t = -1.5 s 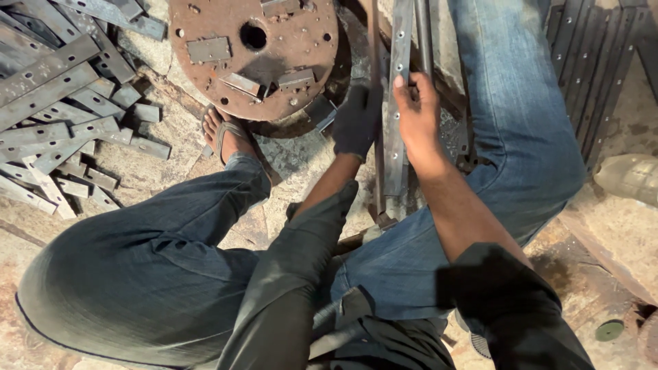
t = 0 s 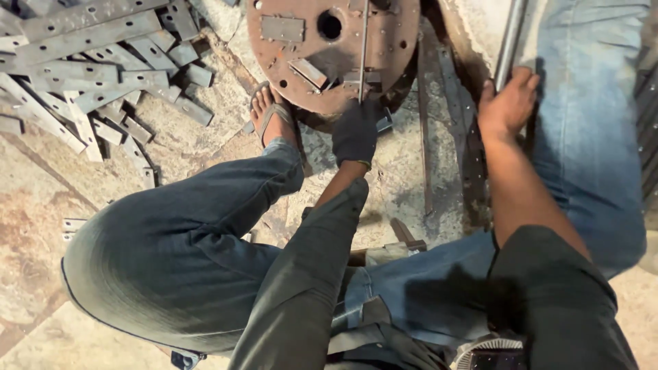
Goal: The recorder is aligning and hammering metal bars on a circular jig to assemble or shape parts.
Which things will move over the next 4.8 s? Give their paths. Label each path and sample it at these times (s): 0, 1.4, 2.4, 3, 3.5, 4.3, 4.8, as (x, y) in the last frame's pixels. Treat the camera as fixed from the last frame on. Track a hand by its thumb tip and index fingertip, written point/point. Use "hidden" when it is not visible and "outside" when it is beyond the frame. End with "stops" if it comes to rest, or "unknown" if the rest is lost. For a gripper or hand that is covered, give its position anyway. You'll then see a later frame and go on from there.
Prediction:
hammer with blue head and steel handle: (511, 43) (399, 61) (444, 53) (430, 49) (440, 39) (507, 40) (523, 31)
grey flat steel bar with holes: (364, 43) (362, 49) (375, 41) (365, 32) (367, 36) (354, 28) (426, 44)
left hand: (370, 101)/(361, 112) (365, 88)/(356, 101) (370, 105)/(359, 115) (366, 81)/(356, 83) (367, 96)/(356, 109) (374, 101)/(372, 118) (434, 129)/(422, 143)
right hand: (484, 83)/(516, 68) (426, 132)/(443, 135) (450, 113)/(462, 113) (437, 112)/(454, 108) (442, 103)/(452, 115) (484, 94)/(508, 101) (447, 84)/(462, 79)

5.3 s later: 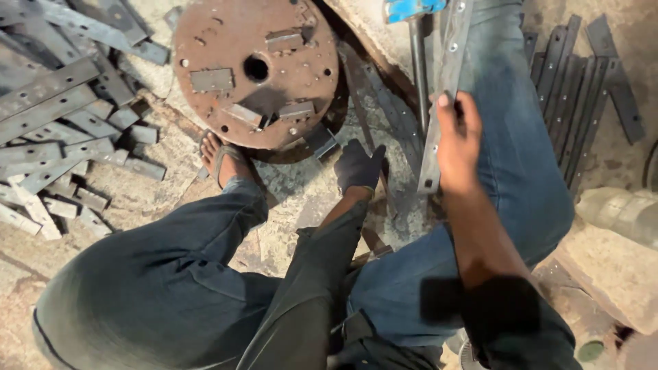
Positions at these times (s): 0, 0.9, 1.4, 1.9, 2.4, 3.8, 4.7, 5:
grey flat steel bar with holes: (447, 82) (444, 87) (445, 80) (432, 90) (426, 94) (416, 99) (434, 94) (424, 86)
long rusty brown metal bar: (365, 128) (381, 134) (377, 129) (366, 133) (401, 124) (396, 126) stops
left hand: (383, 147)/(361, 149) (383, 168)/(362, 160) (380, 156)/(369, 151) (377, 147)/(366, 144) (404, 98)/(408, 90) (396, 93)/(402, 85) stops
right hand: (446, 99)/(443, 102) (437, 109)/(433, 120) (441, 107)/(438, 122) (425, 108)/(428, 111) (422, 110)/(424, 114) (411, 114)/(412, 121) (427, 112)/(425, 111) (429, 108)/(422, 106)

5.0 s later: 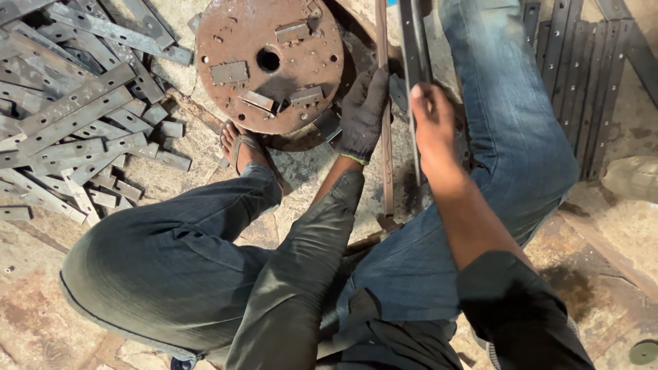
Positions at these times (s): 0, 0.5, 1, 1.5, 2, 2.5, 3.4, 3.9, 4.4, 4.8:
grey flat steel bar with holes: (413, 72) (401, 82) (402, 82) (404, 85) (401, 86) (400, 77) (400, 88) (399, 85) stops
right hand: (419, 92)/(414, 92) (399, 98)/(402, 97) (399, 98)/(402, 97) (400, 99)/(402, 97) (398, 99)/(401, 97) (396, 99)/(404, 76) (408, 102)/(405, 84) (405, 101)/(403, 81) (401, 105)/(404, 82) (397, 110)/(400, 81)

